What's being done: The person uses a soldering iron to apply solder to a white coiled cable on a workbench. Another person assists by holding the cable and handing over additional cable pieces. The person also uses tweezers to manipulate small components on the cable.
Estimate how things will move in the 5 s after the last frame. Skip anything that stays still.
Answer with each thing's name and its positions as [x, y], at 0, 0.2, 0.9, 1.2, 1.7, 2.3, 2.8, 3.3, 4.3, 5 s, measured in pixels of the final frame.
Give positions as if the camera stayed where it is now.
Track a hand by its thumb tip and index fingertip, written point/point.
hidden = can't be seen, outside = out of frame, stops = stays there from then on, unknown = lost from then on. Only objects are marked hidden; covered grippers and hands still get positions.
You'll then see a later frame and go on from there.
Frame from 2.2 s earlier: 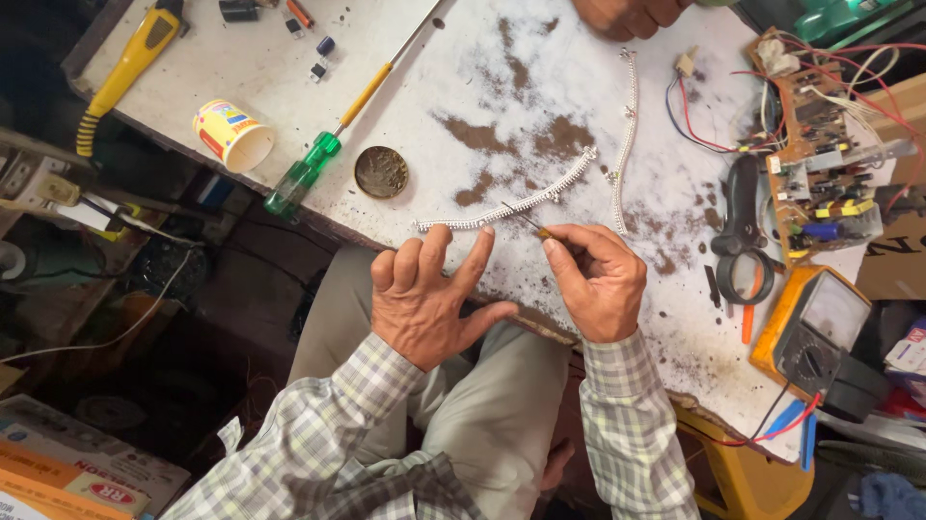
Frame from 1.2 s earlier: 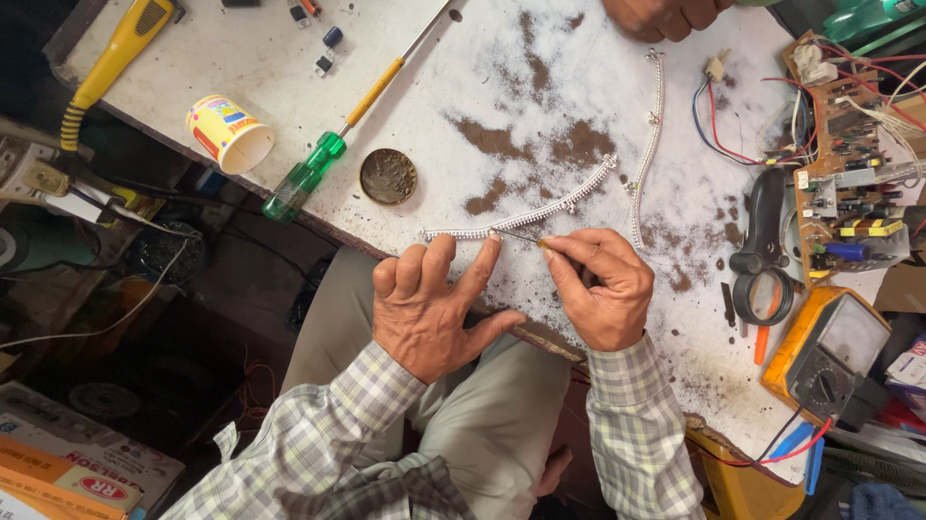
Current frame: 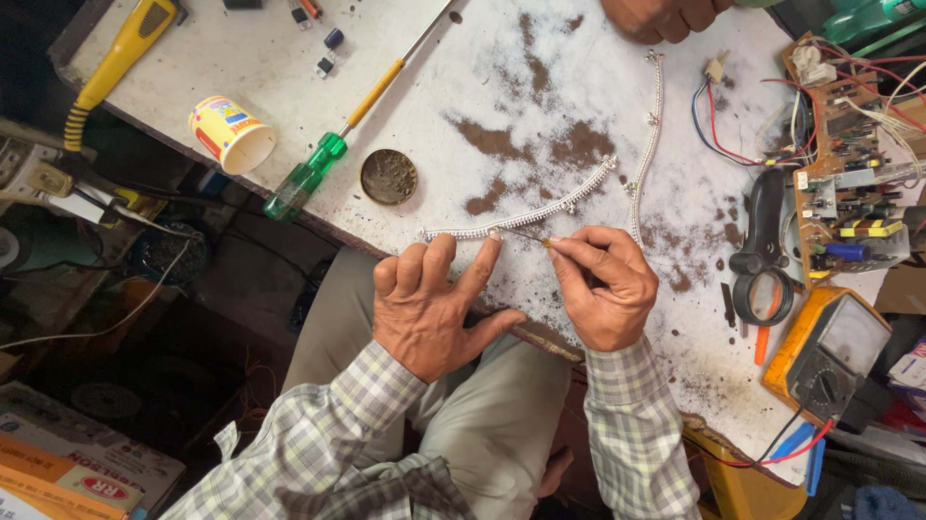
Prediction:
white coiled chain-like cable: [531, 215] [530, 215] [526, 216] [523, 214] [523, 215] [523, 220] [540, 284] [545, 350] stops
small yellow-handled screwdriver: [543, 241] [543, 241] [542, 238] [539, 237] [540, 237] [547, 241] [630, 273] [711, 305] stops
thin orange stick tool: [764, 328] [764, 328] [764, 328] [764, 328] [764, 328] [764, 328] [764, 328] [764, 328] [743, 360] [764, 335]
left hand: [521, 320]/[493, 240] [520, 320]/[492, 240] [514, 318]/[487, 241] [512, 316]/[484, 239] [512, 318]/[485, 240] [513, 322]/[486, 244] [499, 376]/[477, 291] [377, 402]/[362, 372] [475, 420]/[489, 399] outside
right hand: [554, 252]/[558, 238] [554, 252]/[558, 239] [557, 233]/[555, 232] [552, 233]/[552, 234] [549, 234]/[549, 235] [564, 240]/[561, 238] [713, 309]/[727, 297] [822, 452]/[830, 449] [760, 449]/[764, 443] outside

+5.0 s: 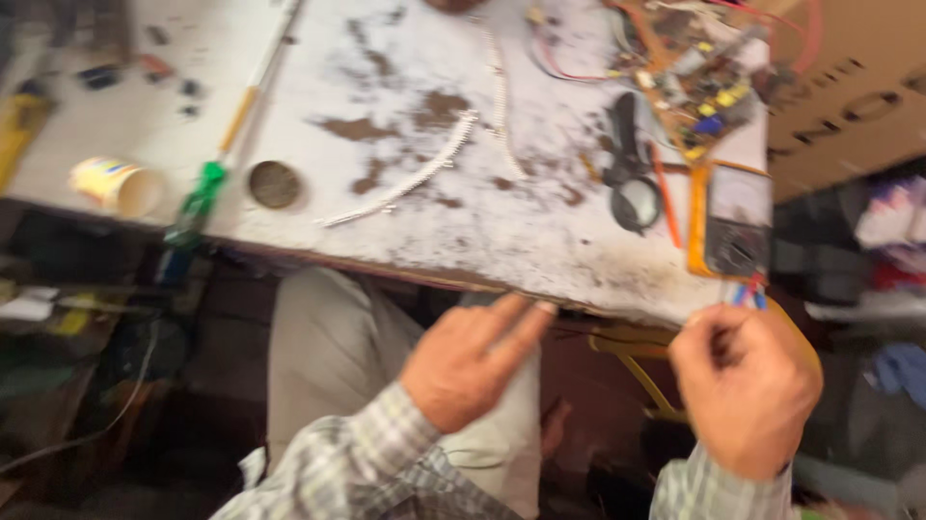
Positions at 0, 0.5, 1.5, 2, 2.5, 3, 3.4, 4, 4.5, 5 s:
white coiled chain-like cable: [417, 179] [394, 183] [429, 166] [417, 151] [413, 144] [417, 154] [419, 157] [438, 189] stops
metal tweezers: hidden [333, 280] [386, 198] [410, 162] [411, 151] [409, 154] [253, 176] outside [155, 245] [319, 280]
yellow soldering iron: [20, 123] [20, 123] [20, 123] [20, 123] [20, 123] [20, 123] [20, 123] [68, 111] [349, 321] outside
left hand: [503, 356]/[535, 306] [324, 290]/[328, 259] [370, 105]/[375, 106] [402, 164]/[400, 148] [403, 154]/[396, 139] [402, 160]/[397, 144] [251, 172]/[234, 144] outside [275, 441]/[270, 423] [338, 294]/[350, 283]
right hand: [690, 320]/[699, 320] [435, 172]/[422, 155] [459, 189]/[451, 161] [438, 174]/[426, 144] [441, 176]/[429, 148] [441, 182]/[426, 156] [422, 174]/[412, 148] [196, 334]/[163, 313] [265, 420]/[264, 390] outside/[785, 487]

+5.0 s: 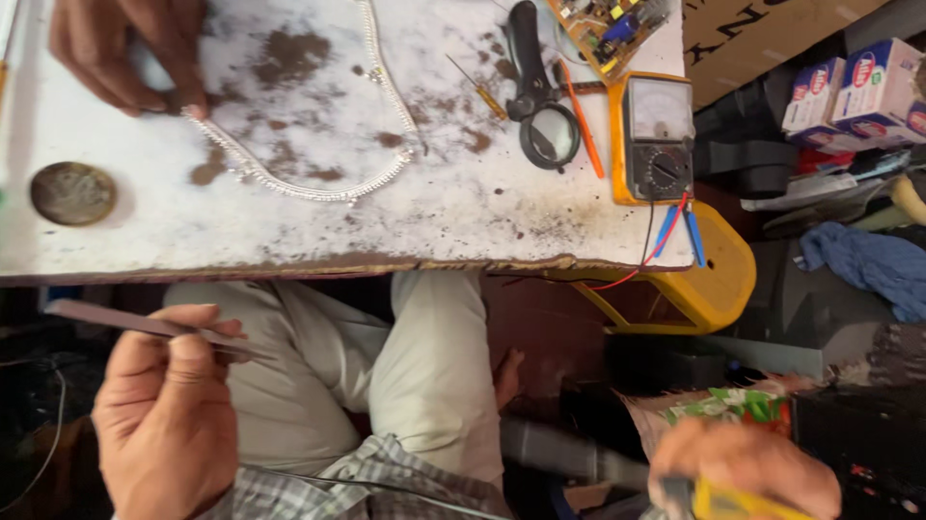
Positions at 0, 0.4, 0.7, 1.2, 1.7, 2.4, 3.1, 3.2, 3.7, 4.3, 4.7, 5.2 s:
metal tweezers: [152, 328] [192, 305] [191, 310] [190, 310] [195, 304] [173, 202] [201, 148] [205, 147] [209, 145] [194, 134] [195, 122] [194, 121]
yellow soldering iron: [709, 498] [638, 304] [625, 296] [625, 295] [626, 294] [624, 274] [602, 251] [600, 249] [596, 250] [592, 244] [593, 245] [588, 240]
left hand: [184, 339]/[201, 320] [189, 299]/[206, 297] [192, 299]/[206, 310] [187, 300]/[201, 310] [214, 304]/[204, 305] [218, 189]/[196, 174] [226, 133]/[207, 118] [230, 131]/[212, 117] [233, 126]/[221, 117] [226, 123]/[215, 115] [220, 115]/[213, 105] [215, 114]/[214, 107]
right hand: [739, 492]/[719, 457] [659, 304]/[651, 293] [642, 290]/[632, 284] [644, 289]/[636, 284] [646, 287]/[634, 283] [650, 275]/[622, 272] [624, 246]/[603, 256] [622, 244]/[601, 256] [618, 243]/[600, 254] [615, 237]/[591, 250] [617, 236]/[592, 245] [612, 231]/[588, 239]

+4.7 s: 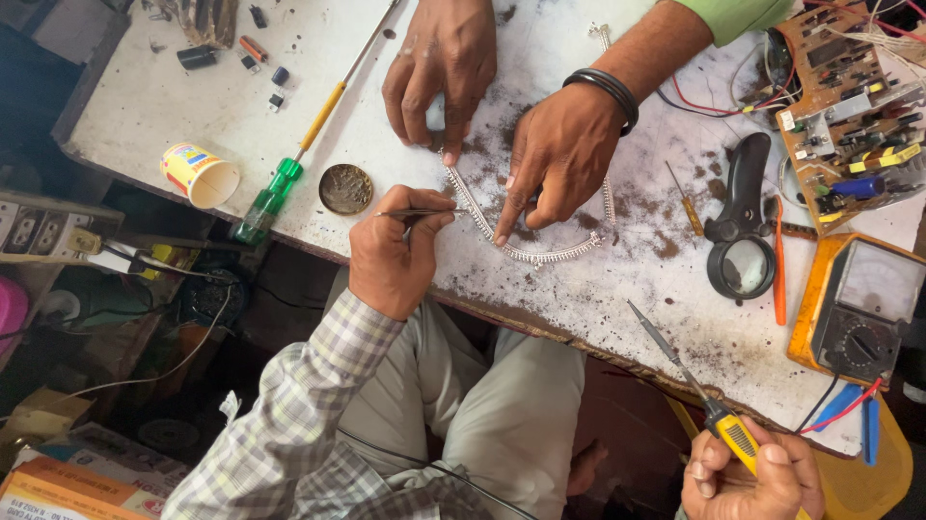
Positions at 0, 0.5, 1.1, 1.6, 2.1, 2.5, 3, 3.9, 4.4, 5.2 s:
yellow soldering iron: [735, 436] [731, 430] [585, 307] [569, 289] [567, 286] stops
right hand: [774, 449]/[737, 441] [771, 444]/[736, 435] [612, 300]/[593, 301] [589, 280]/[572, 279] [586, 278]/[571, 277] [587, 278]/[572, 276] [580, 279]/[568, 275] stops

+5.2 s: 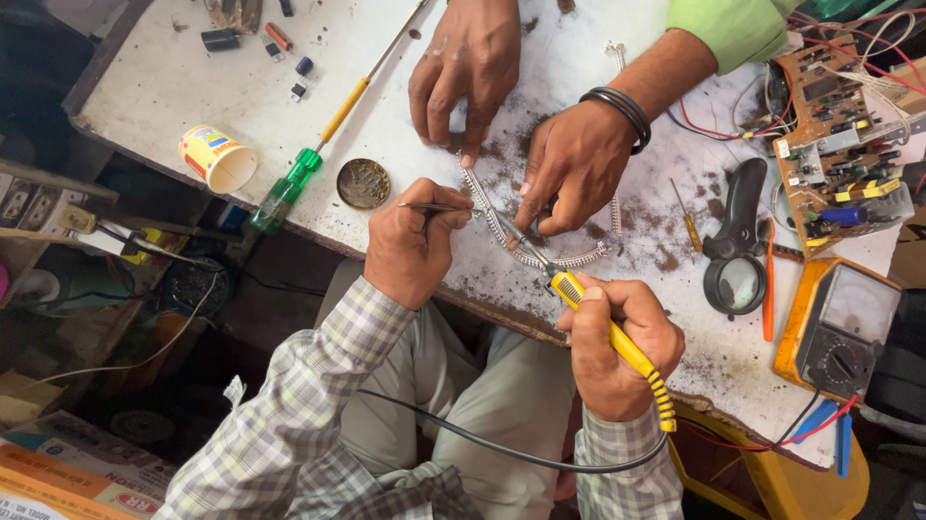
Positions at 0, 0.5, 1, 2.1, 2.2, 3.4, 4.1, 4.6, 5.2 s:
right hand: [595, 287]/[581, 284] [589, 290]/[579, 290] [587, 289]/[578, 291] [581, 290]/[573, 285] [581, 289]/[573, 287] [580, 291]/[572, 287] stops

